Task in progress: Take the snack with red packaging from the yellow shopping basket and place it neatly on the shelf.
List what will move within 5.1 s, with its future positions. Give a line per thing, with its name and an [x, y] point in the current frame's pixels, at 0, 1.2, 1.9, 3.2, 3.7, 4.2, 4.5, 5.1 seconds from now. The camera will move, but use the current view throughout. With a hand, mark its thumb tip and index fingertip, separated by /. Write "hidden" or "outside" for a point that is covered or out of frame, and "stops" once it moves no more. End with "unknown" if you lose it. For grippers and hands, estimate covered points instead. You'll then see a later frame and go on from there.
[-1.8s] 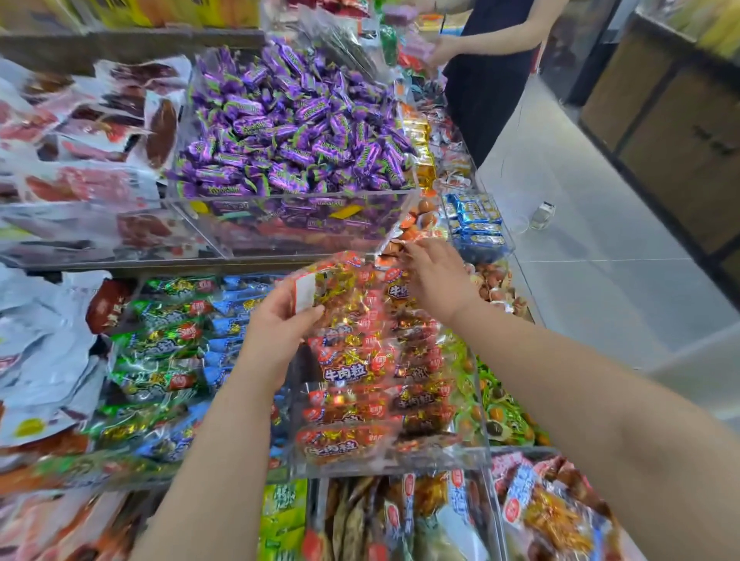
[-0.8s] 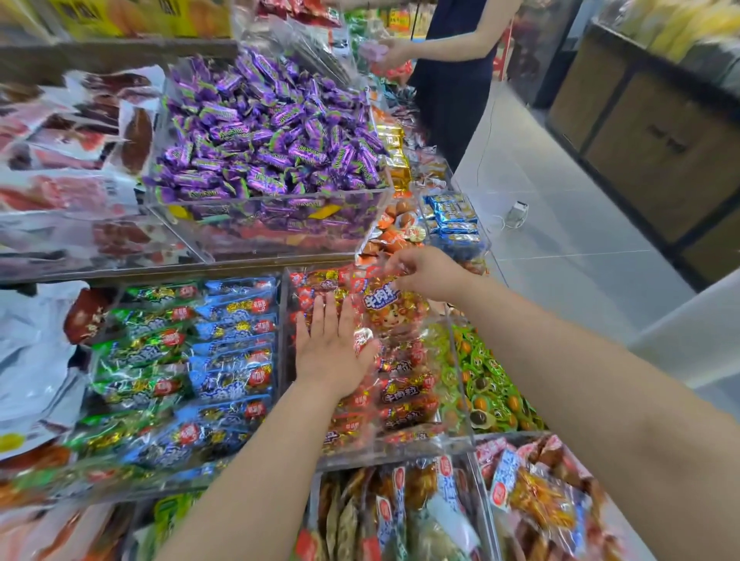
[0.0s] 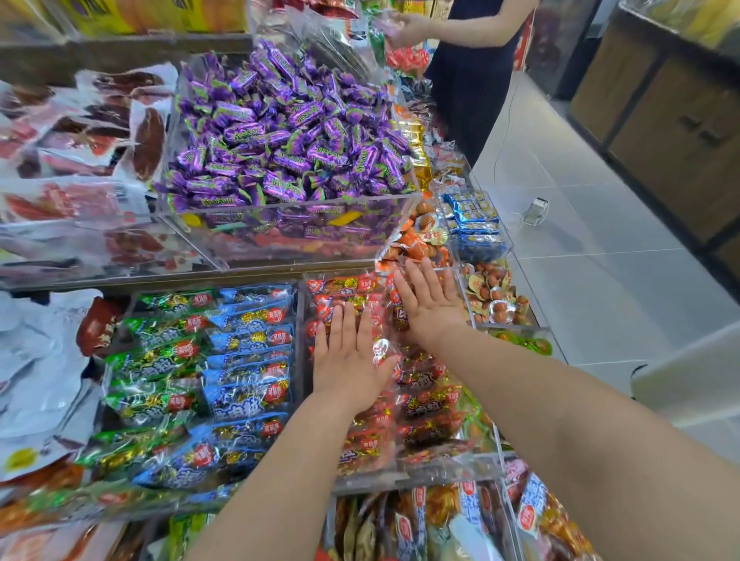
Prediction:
red beef snack packet: [405, 303] [420, 324] stops
left hand: [392, 349]/[358, 303] outside outside outside outside outside outside outside
right hand: [396, 320]/[403, 263] outside outside outside outside outside outside outside

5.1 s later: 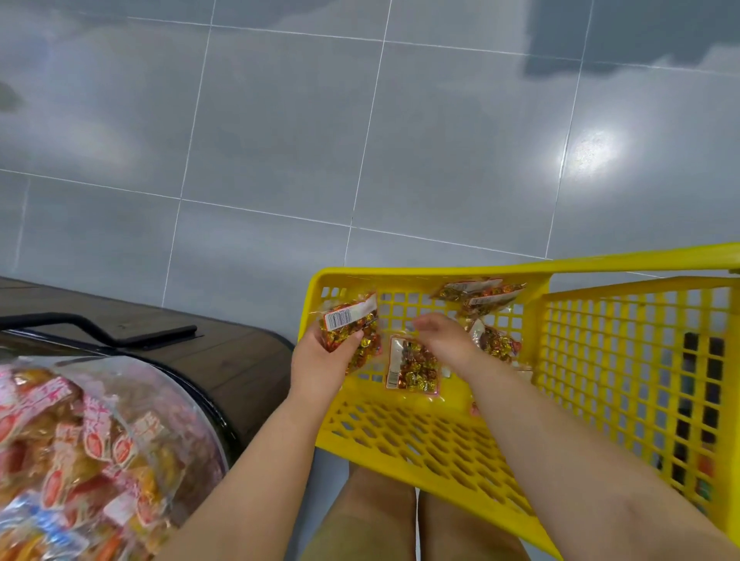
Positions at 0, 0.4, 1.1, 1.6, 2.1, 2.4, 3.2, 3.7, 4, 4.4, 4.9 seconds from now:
red beef snack packet: [350, 327] [355, 342] [405, 356] [407, 369] [370, 373] [216, 467] outside outside outside outside outside
red beef snack packet: [414, 365] [409, 375] [421, 355] [412, 367] [376, 366] [223, 456] outside outside outside outside outside
red beef snack packet: [518, 377] [518, 377] [518, 377] [502, 404] [514, 369] [382, 420] outside outside outside outside outside
left hand: [360, 329]/[348, 316] [363, 351]/[353, 325] [427, 349]/[404, 338] [418, 364]/[404, 352] [385, 361]/[357, 338] [213, 461]/[180, 442] outside outside unknown
right hand: [412, 334]/[405, 321] [418, 380]/[424, 344] [426, 371]/[429, 360] [490, 403]/[489, 383] [509, 360]/[507, 344] [384, 390]/[375, 390] outside outside outside unknown

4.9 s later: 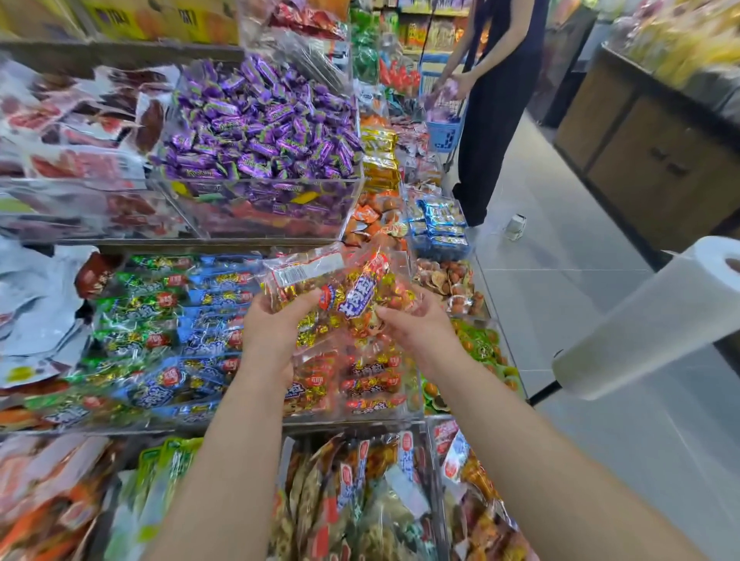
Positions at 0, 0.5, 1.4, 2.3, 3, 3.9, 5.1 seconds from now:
red beef snack packet: [305, 295] [305, 296] [284, 289] [318, 309] [287, 314] [281, 311] [374, 316]
red beef snack packet: [310, 293] [310, 294] [289, 287] [324, 303] [374, 295] [367, 290] hidden
red beef snack packet: [372, 291] [363, 312] [364, 280] hidden hidden hidden hidden
left hand: [323, 288]/[288, 283] [309, 284]/[281, 276] [290, 281]/[272, 276] [328, 289]/[313, 304] [283, 295]/[274, 297] [277, 290]/[271, 296] [365, 390]/[331, 319]
right hand: [374, 311]/[402, 287] [370, 323]/[374, 303] [369, 304]/[355, 258] [360, 338]/[342, 306] [380, 290]/[379, 272] [374, 314]/[350, 277] [392, 310]/[392, 294]

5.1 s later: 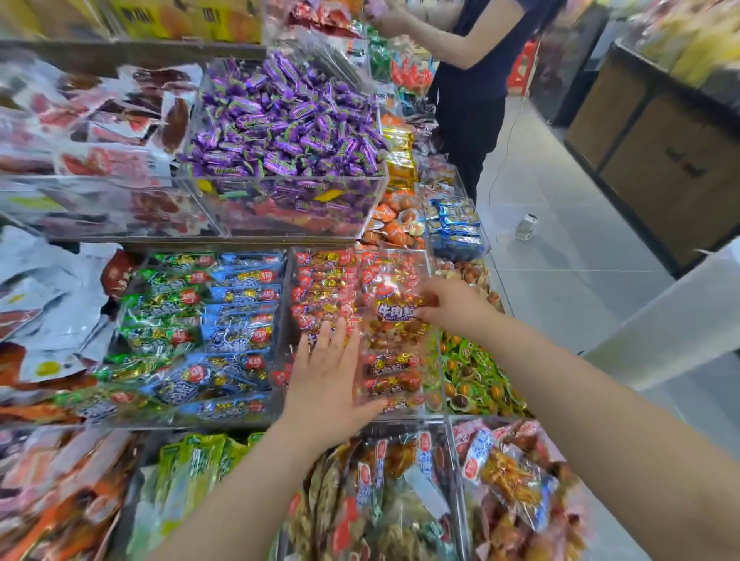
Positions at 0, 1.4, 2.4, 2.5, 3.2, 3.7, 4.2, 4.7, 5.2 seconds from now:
left hand: [389, 389]/[354, 318] [372, 352]/[336, 294] outside outside outside outside outside outside outside
right hand: [414, 309]/[413, 293] [384, 336]/[379, 290] outside outside outside outside outside outside outside

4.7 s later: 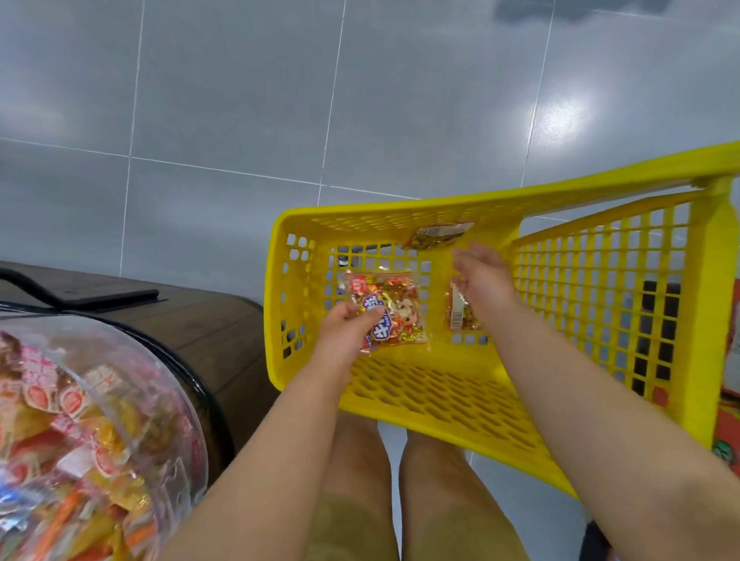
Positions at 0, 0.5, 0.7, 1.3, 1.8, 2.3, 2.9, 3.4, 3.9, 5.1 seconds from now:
red beef snack packet: [466, 308] [466, 308] [466, 308] [466, 308] [457, 298] [458, 320] [277, 403] outside outside outside
red beef snack packet: [385, 308] [343, 307] [344, 302] [380, 312] [365, 321] [352, 319] [162, 464] outside outside outside
red beef snack packet: [438, 236] [429, 241] [433, 253] [389, 306] [371, 316] [357, 315] [145, 487] outside outside outside
left hand: [381, 306]/[370, 309] [345, 304]/[335, 290] [335, 290]/[334, 283] [396, 305]/[378, 287] [375, 311]/[353, 299] [366, 310]/[346, 294] [170, 470]/[131, 458] outside unknown
right hand: [449, 250]/[462, 242] [433, 228]/[451, 226] [444, 236]/[447, 240] [412, 272]/[408, 282] [444, 302]/[492, 299] [451, 316]/[464, 307] [303, 354]/[309, 349] outside outside outside

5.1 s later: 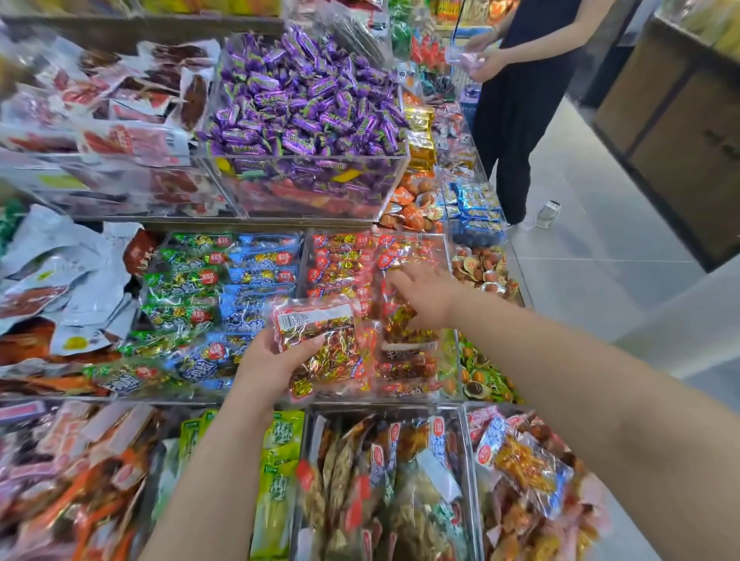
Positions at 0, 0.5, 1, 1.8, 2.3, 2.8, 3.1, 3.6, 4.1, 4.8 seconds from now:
red beef snack packet: [407, 315] [405, 322] [405, 336] hidden hidden hidden hidden hidden hidden hidden
red beef snack packet: [320, 345] [323, 343] [321, 352] [335, 371] [339, 362] [342, 347] [341, 349] [331, 345] [337, 347] [325, 334]
red beef snack packet: [323, 340] [326, 335] [322, 351] [328, 373] [384, 337] [365, 363] [374, 360] [411, 327] [402, 348] [410, 358]
left hand: [324, 338]/[306, 329] [326, 336]/[307, 327] [328, 340]/[299, 323] [326, 320]/[316, 335] [337, 317]/[314, 315] [342, 327]/[334, 333] [363, 352]/[347, 320] [336, 325]/[306, 299] [343, 330]/[309, 301] [330, 324]/[317, 317]
right hand: [407, 323]/[389, 281] [387, 323]/[387, 276] [400, 311]/[408, 263] [367, 361]/[328, 320] [375, 360]/[417, 298] [382, 379]/[362, 370] [372, 377]/[373, 306] [422, 332]/[422, 303] [410, 336]/[403, 317] [429, 249]/[434, 220]

